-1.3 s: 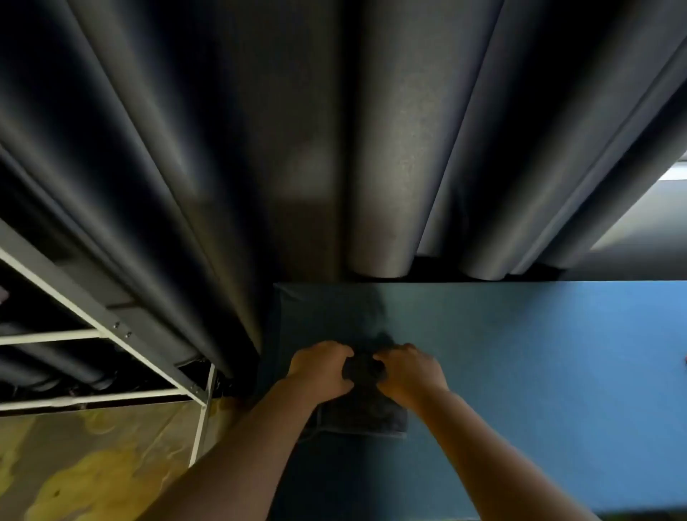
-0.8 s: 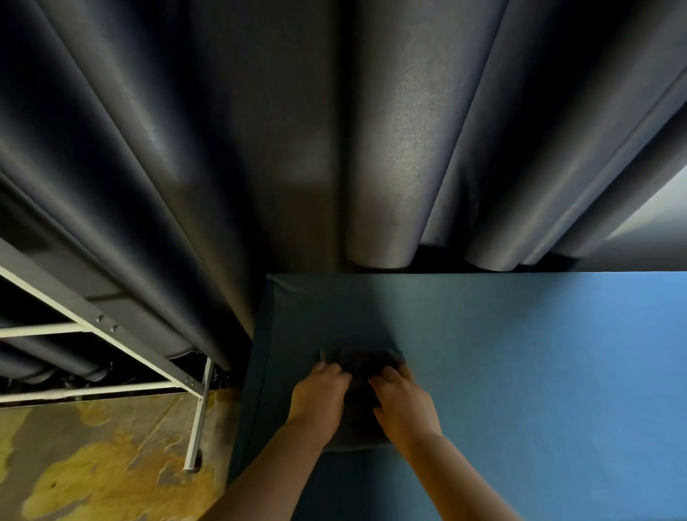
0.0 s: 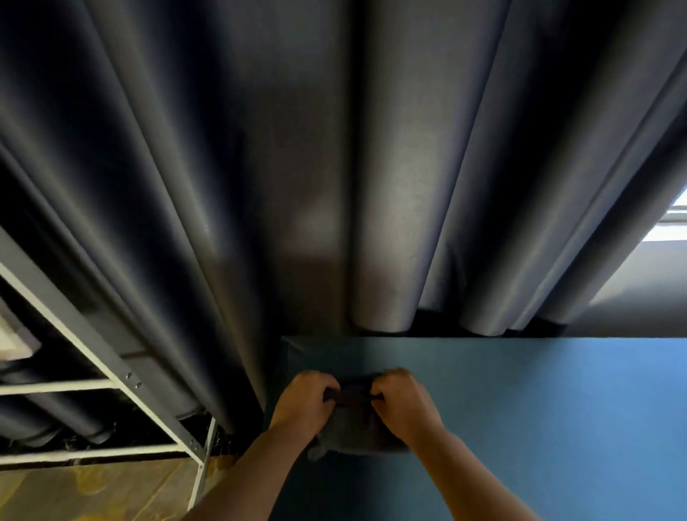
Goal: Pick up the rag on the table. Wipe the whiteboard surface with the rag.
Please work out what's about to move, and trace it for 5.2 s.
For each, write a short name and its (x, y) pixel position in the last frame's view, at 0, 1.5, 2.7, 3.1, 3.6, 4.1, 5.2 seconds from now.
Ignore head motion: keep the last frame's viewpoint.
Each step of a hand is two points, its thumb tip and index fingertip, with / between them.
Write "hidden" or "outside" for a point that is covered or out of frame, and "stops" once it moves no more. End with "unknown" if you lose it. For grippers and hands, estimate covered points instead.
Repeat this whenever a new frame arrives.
dark grey rag with a hanging loop: (356, 419) outside outside outside outside outside outside
left hand: (328, 388)/(341, 383) outside outside outside outside outside outside
right hand: (376, 385)/(371, 385) outside outside outside outside outside outside

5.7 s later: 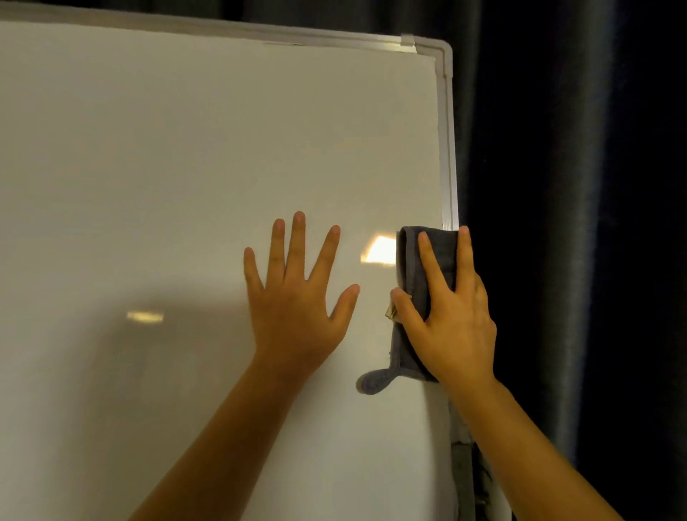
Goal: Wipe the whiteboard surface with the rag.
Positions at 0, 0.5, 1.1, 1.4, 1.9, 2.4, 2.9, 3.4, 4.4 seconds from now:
dark grey rag with a hanging loop: (433, 304) (447, 365) (448, 239) (444, 335) (455, 404) (455, 442) (451, 477) (453, 476) outside
left hand: (353, 284)/(329, 229) (361, 330)/(332, 274) (372, 391)/(343, 330) (363, 398)/(337, 337) (369, 406)/(338, 342) (365, 424)/(340, 356) (368, 426)/(345, 356) (369, 425)/(345, 355) (359, 402)/(340, 345)
right hand: (393, 288)/(431, 230) (403, 350)/(446, 287) (409, 234)/(445, 174) (402, 322)/(439, 261) (410, 391)/(451, 327) (410, 446)/(431, 381) (414, 519)/(418, 453) (401, 500)/(433, 446) outside/(377, 478)

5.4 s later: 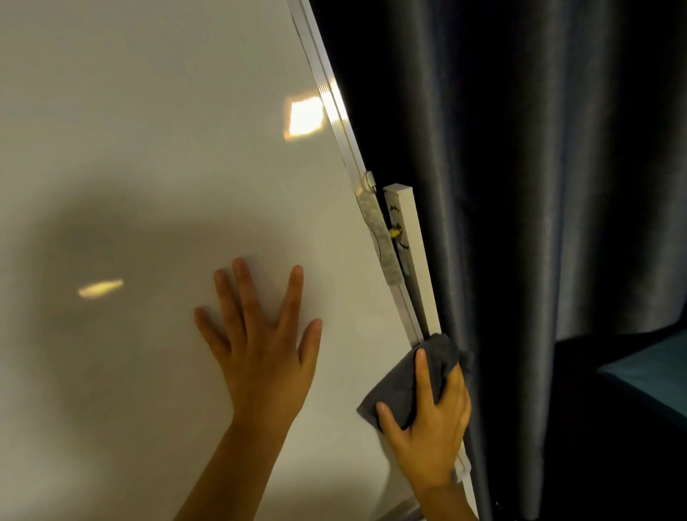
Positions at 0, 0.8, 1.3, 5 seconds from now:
dark grey rag with a hanging loop: (412, 387) (399, 332) (422, 404) outside
left hand: (314, 313)/(286, 265) (330, 349)/(291, 312) (339, 380)/(293, 352) outside/(71, 517)
right hand: (377, 387)/(421, 343) (360, 338)/(407, 292) (391, 412)/(436, 370) outside

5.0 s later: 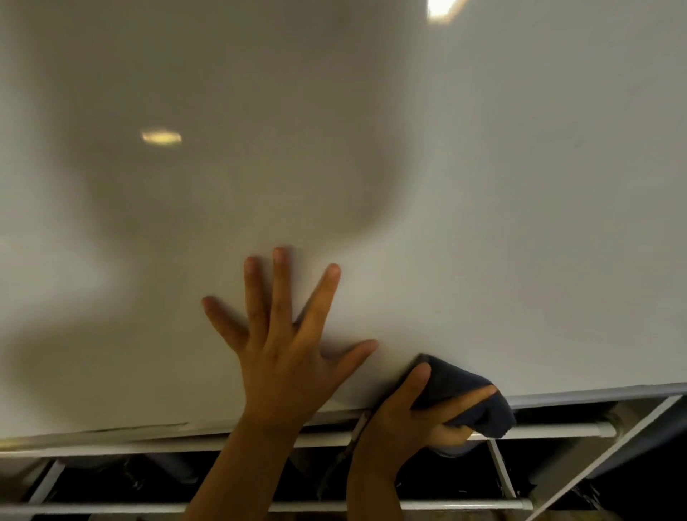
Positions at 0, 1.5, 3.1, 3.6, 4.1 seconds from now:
dark grey rag with a hanging loop: (451, 401) (278, 438) (135, 450) (77, 448) outside
left hand: (374, 332)/(329, 256) (203, 381)/(148, 315) (51, 372)/outside outside outside
right hand: (422, 355)/(489, 386) (256, 395)/(329, 422) (19, 397)/(126, 406) (41, 420)/(134, 424) outside/(9, 424)

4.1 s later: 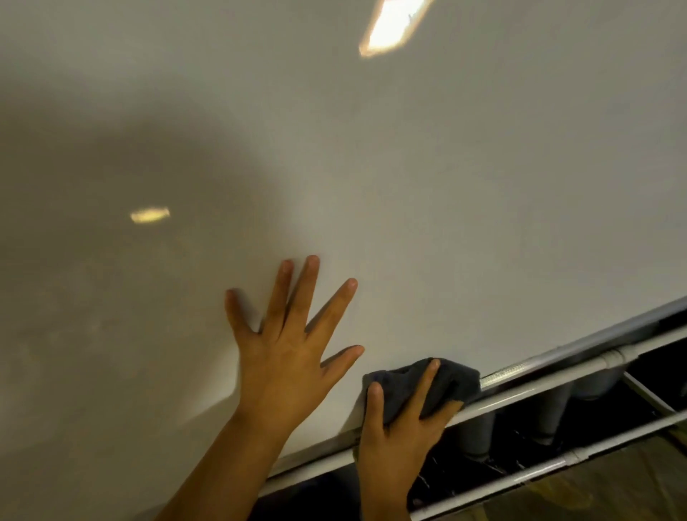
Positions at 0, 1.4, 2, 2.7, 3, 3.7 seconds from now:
dark grey rag with a hanging loop: (419, 395) (322, 430) (375, 403) (382, 402) (374, 407) (307, 435)
left hand: (361, 340)/(342, 273) (284, 368)/(272, 298) (262, 370)/(244, 308) (261, 374)/(239, 314) (260, 367)/(239, 310) (261, 364)/(243, 308)
right hand: (365, 380)/(442, 358) (274, 414)/(350, 391) (339, 387)/(413, 368) (344, 384)/(415, 363) (327, 391)/(395, 366) (252, 423)/(334, 389)

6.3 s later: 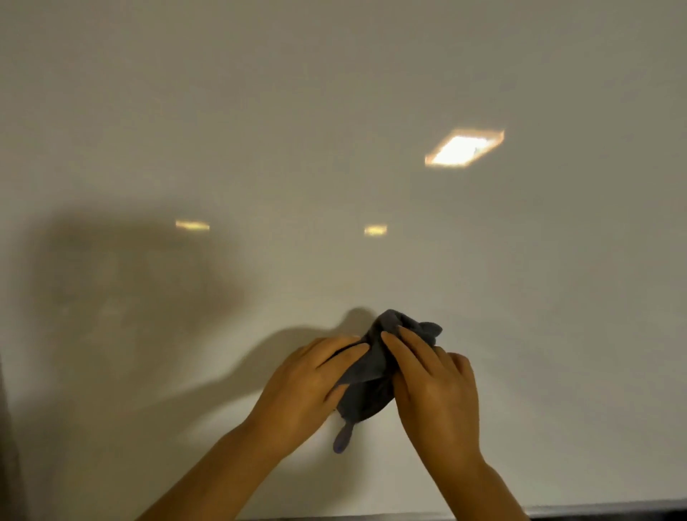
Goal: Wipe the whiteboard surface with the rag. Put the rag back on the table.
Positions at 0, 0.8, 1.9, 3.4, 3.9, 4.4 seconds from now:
dark grey rag with a hanging loop: (381, 365) (554, 463) hidden outside outside outside
left hand: (351, 387)/(363, 351) (476, 409)/(513, 390) unknown
right hand: (391, 379)/(388, 343) (593, 421)/(569, 397) unknown

